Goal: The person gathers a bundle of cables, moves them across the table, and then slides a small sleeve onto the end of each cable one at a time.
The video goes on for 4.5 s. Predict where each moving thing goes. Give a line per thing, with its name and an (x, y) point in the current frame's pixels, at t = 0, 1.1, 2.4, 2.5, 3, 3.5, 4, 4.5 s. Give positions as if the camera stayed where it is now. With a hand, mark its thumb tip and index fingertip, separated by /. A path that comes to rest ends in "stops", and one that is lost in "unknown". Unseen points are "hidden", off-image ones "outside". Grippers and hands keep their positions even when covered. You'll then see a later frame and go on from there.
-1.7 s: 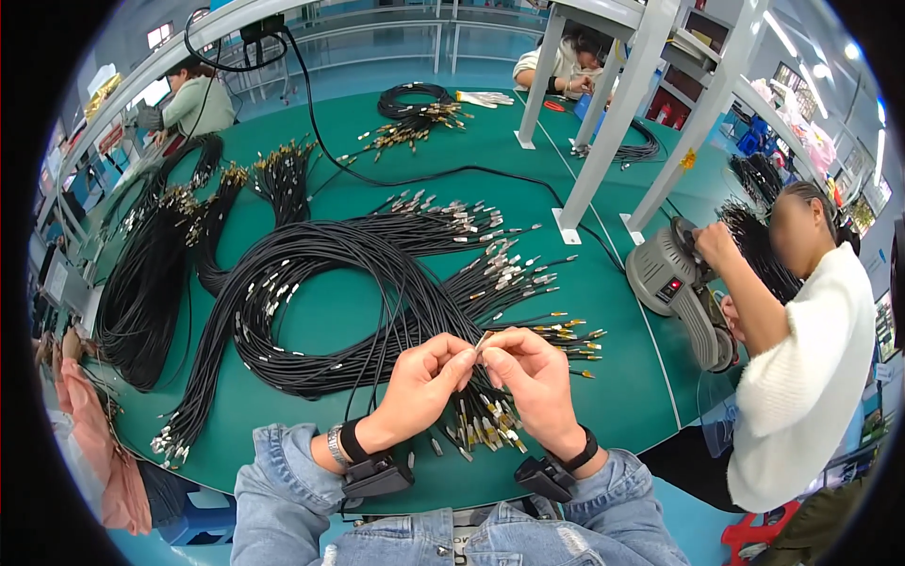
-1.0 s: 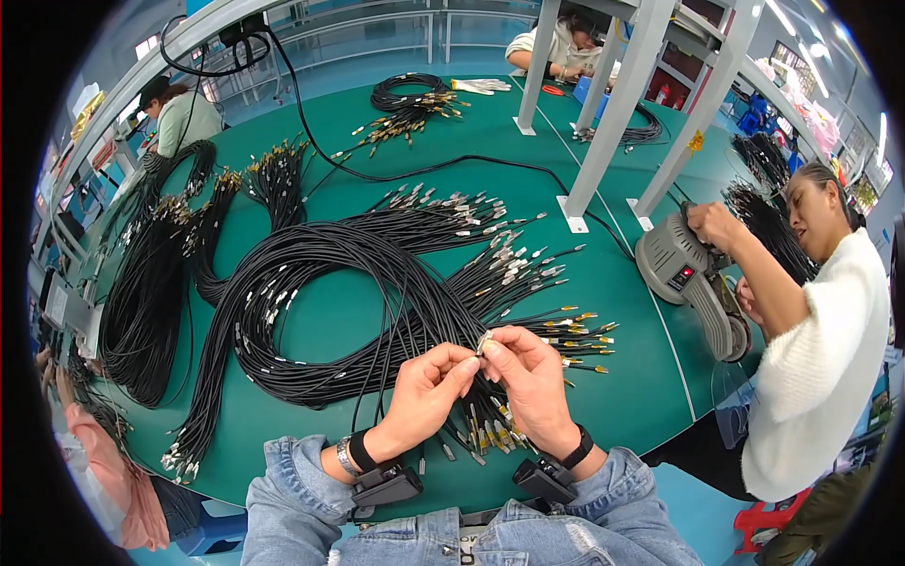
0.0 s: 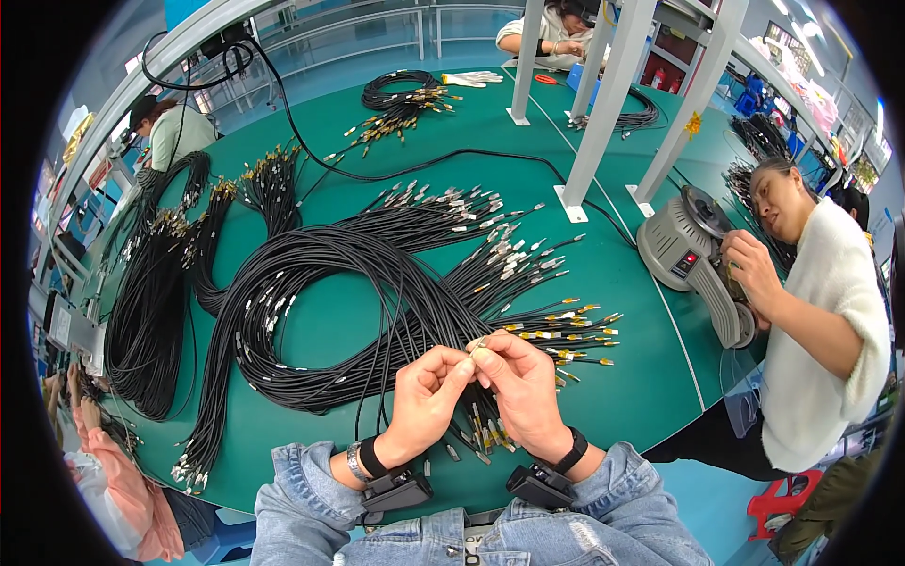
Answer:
black cable with metal connector: hidden hidden hidden hidden (482, 387) (508, 339) (502, 340) (490, 345)
left hand: (469, 363)/(474, 370) (458, 379)/(460, 376) (452, 407)/(468, 401) (453, 407)/(468, 401) (459, 405)/(467, 396) (506, 353)/(497, 349) (499, 351)/(490, 349) (490, 357)/(486, 353)
right hand: (478, 354)/(471, 347) (503, 347)/(492, 335) (501, 414)/(497, 402) (500, 415)/(497, 403) (500, 411)/(492, 385) (514, 365)/(515, 347) (504, 344)/(506, 349) (497, 345)/(497, 347)

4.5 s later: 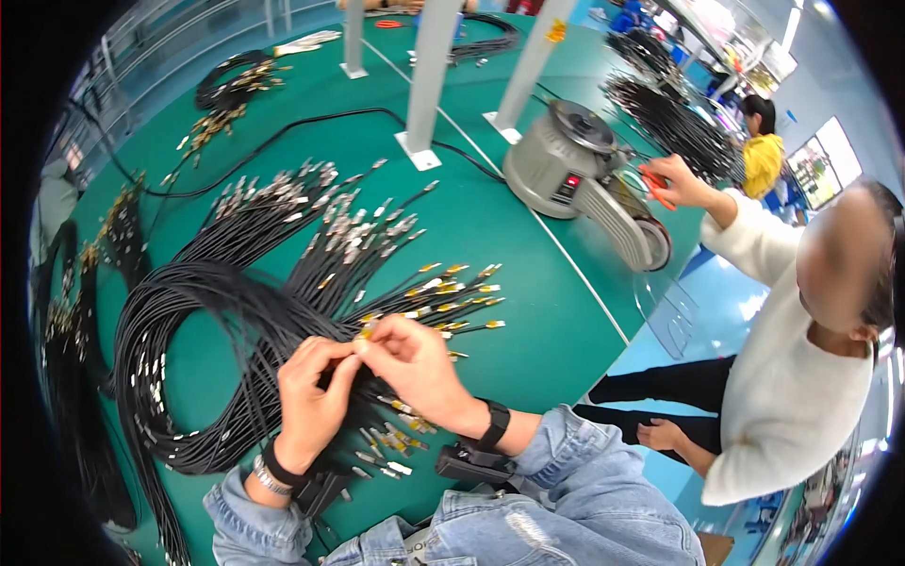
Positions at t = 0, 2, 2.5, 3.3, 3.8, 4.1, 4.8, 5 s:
black cable with metal connector: (356, 345) (374, 341) (375, 342) (374, 345) (371, 346) (375, 346) (370, 362) (370, 365)
left hand: (361, 359)/(354, 356) (370, 359)/(362, 359) (370, 360)/(364, 361) (368, 357)/(367, 354) (370, 359)/(368, 352) (370, 360)/(363, 350) (369, 375)/(359, 369) (366, 379)/(358, 372)
right hand: (363, 344)/(365, 346) (378, 346)/(372, 338) (382, 341)/(373, 336) (389, 332)/(377, 333) (379, 346)/(373, 337) (380, 350)/(377, 340) (375, 359)/(373, 361) (374, 361)/(371, 364)

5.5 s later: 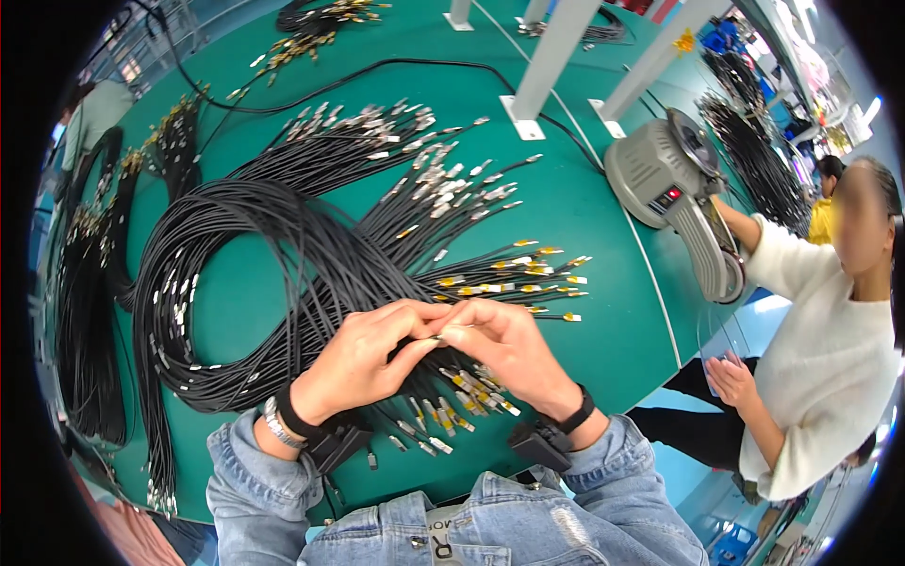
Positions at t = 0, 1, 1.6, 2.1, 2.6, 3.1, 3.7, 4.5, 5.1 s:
black cable with metal connector: (437, 337) (442, 331) (442, 331) (442, 343) (442, 360) (439, 362) (441, 365) (434, 329) (435, 371)
left hand: (432, 347)/(425, 341) (436, 343)/(424, 338) (435, 345)/(424, 338) (438, 354)/(430, 346) (430, 364)/(425, 354) (429, 369)/(425, 356) (432, 372)/(425, 357) (424, 343)/(421, 340) (424, 379)/(426, 371)
right hand: (446, 339)/(437, 334) (450, 333)/(444, 329) (451, 332)/(449, 331) (447, 349)/(452, 339) (444, 368)/(454, 359) unknown

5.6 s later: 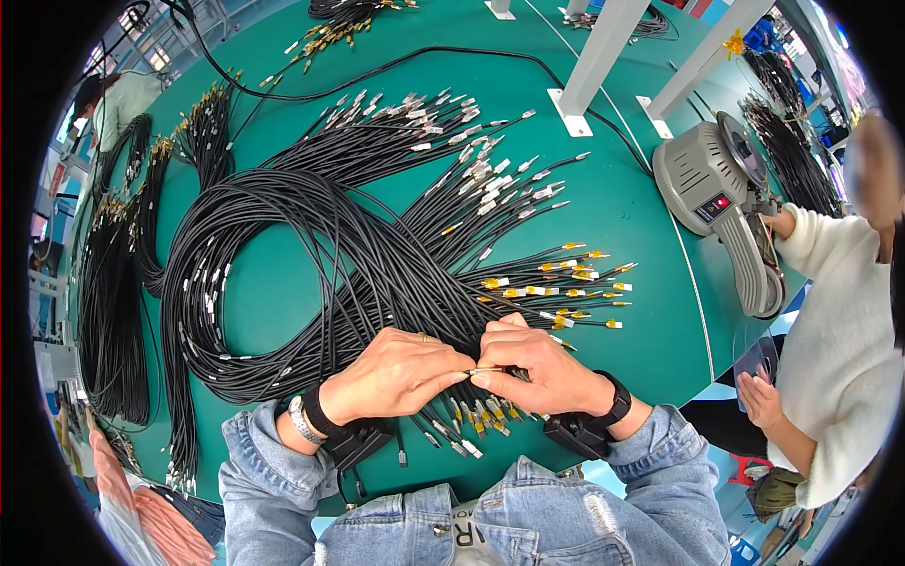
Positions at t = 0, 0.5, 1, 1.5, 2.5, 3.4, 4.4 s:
black cable with metal connector: (472, 371) (464, 336) (466, 338) (471, 356) (472, 372) (481, 372) (502, 355)
left hand: (460, 379)/(465, 368) (452, 346)/(455, 348) (459, 351)/(460, 348) (466, 363)/(463, 353) (468, 385)/(463, 365) (464, 384)/(467, 358) (475, 378)/(475, 359)
right hand: (476, 384)/(491, 382) (489, 341)/(478, 337) (488, 338)/(482, 339) (483, 360)/(484, 355) (484, 375)/(487, 372) (489, 375)/(496, 373) (509, 363)/(507, 354)

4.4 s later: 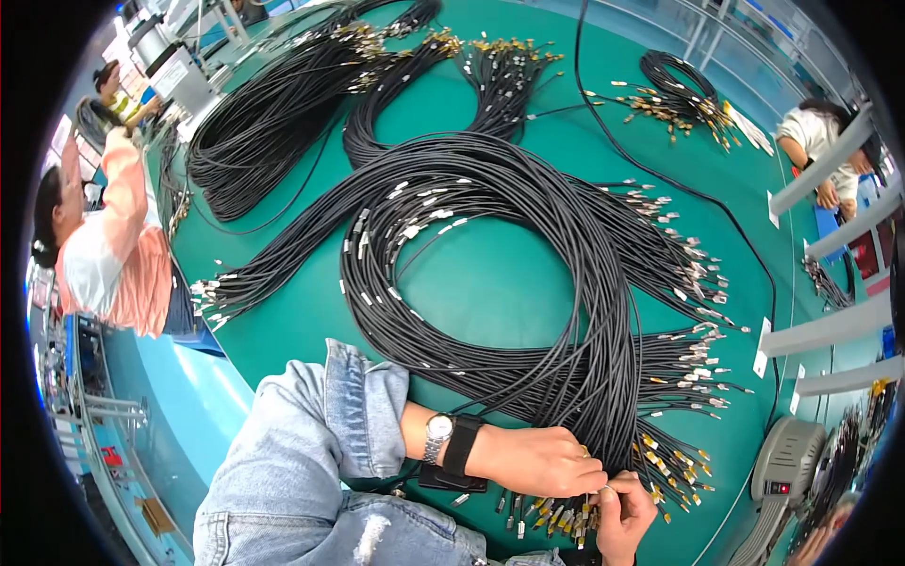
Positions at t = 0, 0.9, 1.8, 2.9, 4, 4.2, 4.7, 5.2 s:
left hand: (575, 486)/(590, 476) (596, 487)/(598, 474) (630, 479)/(627, 458) (637, 474)/(635, 455) (631, 469)/(633, 447) unknown
right hand: (601, 493)/(600, 483) (622, 483)/(617, 487) (644, 463)/(637, 466) stops

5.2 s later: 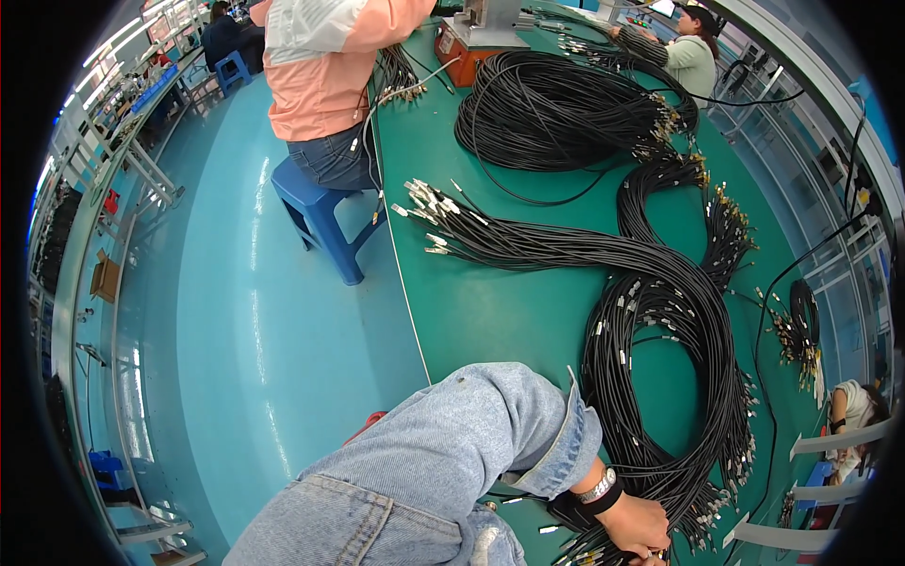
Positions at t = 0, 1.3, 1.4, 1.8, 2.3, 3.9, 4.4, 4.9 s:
black cable with metal connector: hidden (636, 545) (636, 546) (628, 544) (651, 531) (607, 542) (619, 541) (632, 540)
left hand: (639, 558)/(643, 546) (630, 540)/(637, 541) (631, 542)/(640, 543) (623, 543)/(632, 542) (638, 531)/(636, 529) (602, 541)/(609, 540) (610, 535)/(614, 536) (621, 536)/(625, 535)
right hand: (655, 558)/(645, 559) (639, 555)/(630, 553) (638, 555)/(629, 553) (630, 553)/(620, 552) (663, 538)/(656, 533) unknown

